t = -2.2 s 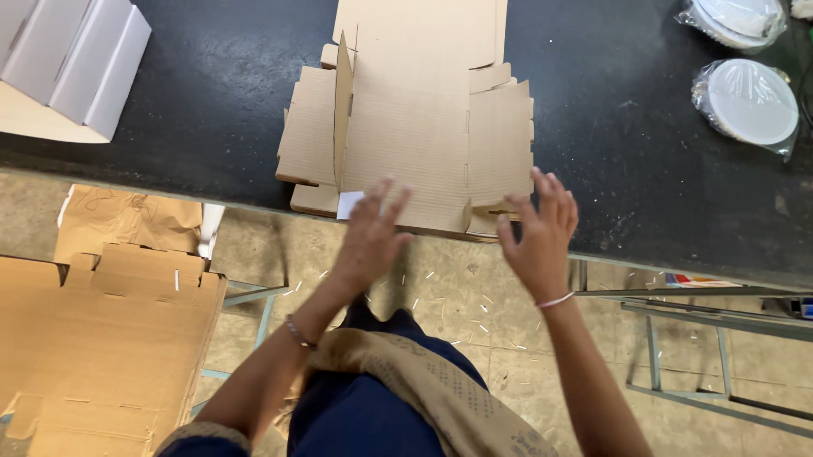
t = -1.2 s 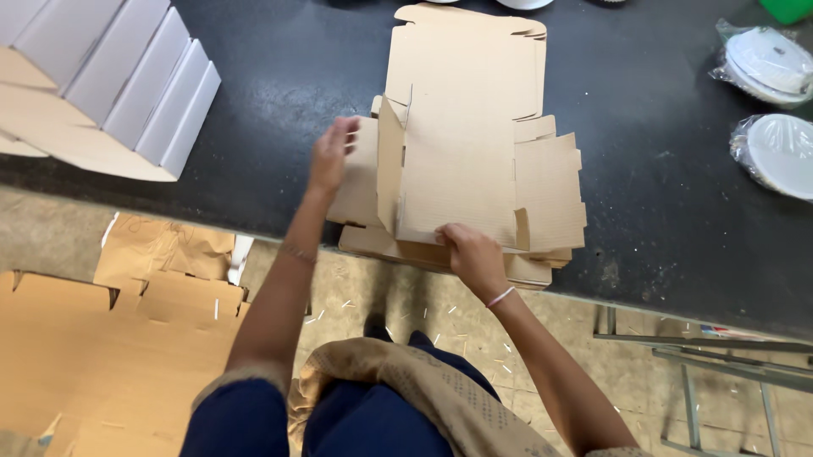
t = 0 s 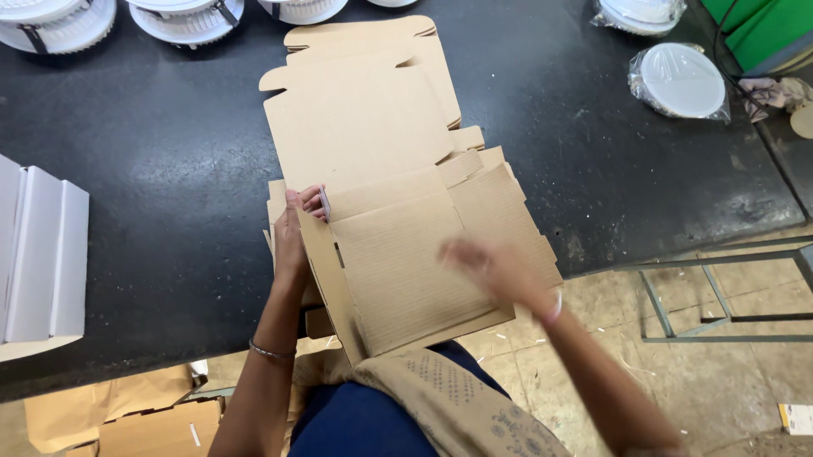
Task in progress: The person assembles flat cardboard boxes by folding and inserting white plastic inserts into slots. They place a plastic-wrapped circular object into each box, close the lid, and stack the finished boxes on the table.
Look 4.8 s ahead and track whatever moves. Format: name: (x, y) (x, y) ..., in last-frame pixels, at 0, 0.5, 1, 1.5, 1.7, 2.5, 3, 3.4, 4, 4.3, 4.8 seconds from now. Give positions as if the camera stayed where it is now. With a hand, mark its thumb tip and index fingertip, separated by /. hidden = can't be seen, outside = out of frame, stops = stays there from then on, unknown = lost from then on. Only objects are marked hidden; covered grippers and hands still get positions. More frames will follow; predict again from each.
folding cardboard box: (387, 209) (381, 205) (383, 189) (395, 161) (392, 165) (396, 173) (391, 153) (398, 156) (384, 152) (403, 154) (429, 162)
left hand: (288, 190)/(320, 186) (283, 183)/(317, 178) (282, 190)/(322, 195) (321, 182)/(293, 149) (339, 204)/(302, 163) (346, 192)/(317, 174) (389, 253)/(355, 239) (423, 241)/(412, 226) (292, 171)/(316, 138) (396, 249)/(382, 233) (373, 248)/(364, 247)
right hand: (452, 265)/(446, 259) (465, 169)/(459, 170) (437, 326)/(426, 314) (447, 265)/(429, 260) (436, 287)/(395, 276) (421, 290)/(426, 278) (453, 248)/(441, 230) (435, 245)/(442, 229) (448, 254)/(441, 233) (491, 250)/(466, 223) (474, 254)/(460, 241)

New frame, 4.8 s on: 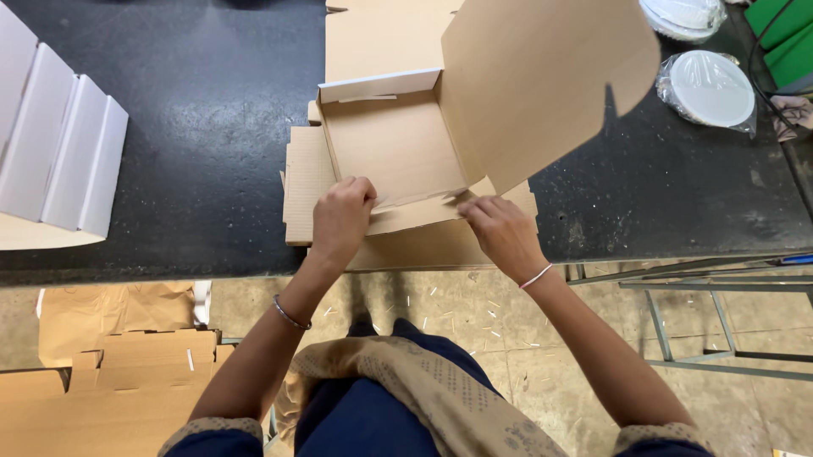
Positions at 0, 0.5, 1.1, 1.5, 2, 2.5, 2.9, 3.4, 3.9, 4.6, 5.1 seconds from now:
folding cardboard box: (445, 127) (438, 128) (435, 124) (438, 123) (440, 122) (440, 119) (437, 120) (440, 121) (428, 116) (429, 120) (433, 103)
left hand: (379, 199)/(371, 197) (415, 237)/(387, 211) (399, 228)/(389, 217) (388, 194)/(384, 177) (384, 189)/(384, 166) (400, 201)/(390, 181) (391, 198)/(391, 181) (396, 201)/(394, 173) (408, 194)/(410, 169) (411, 198)/(403, 195) (465, 207)/(452, 173)
right hand: (475, 221)/(463, 206) (481, 211)/(455, 191) (485, 198)/(446, 187) (478, 172)/(452, 167) (466, 164)/(447, 147) (465, 159)/(454, 154) (457, 134)/(461, 123) (487, 185)/(484, 179) (472, 189)/(466, 178) (432, 191)/(430, 184) (483, 149)/(469, 128)

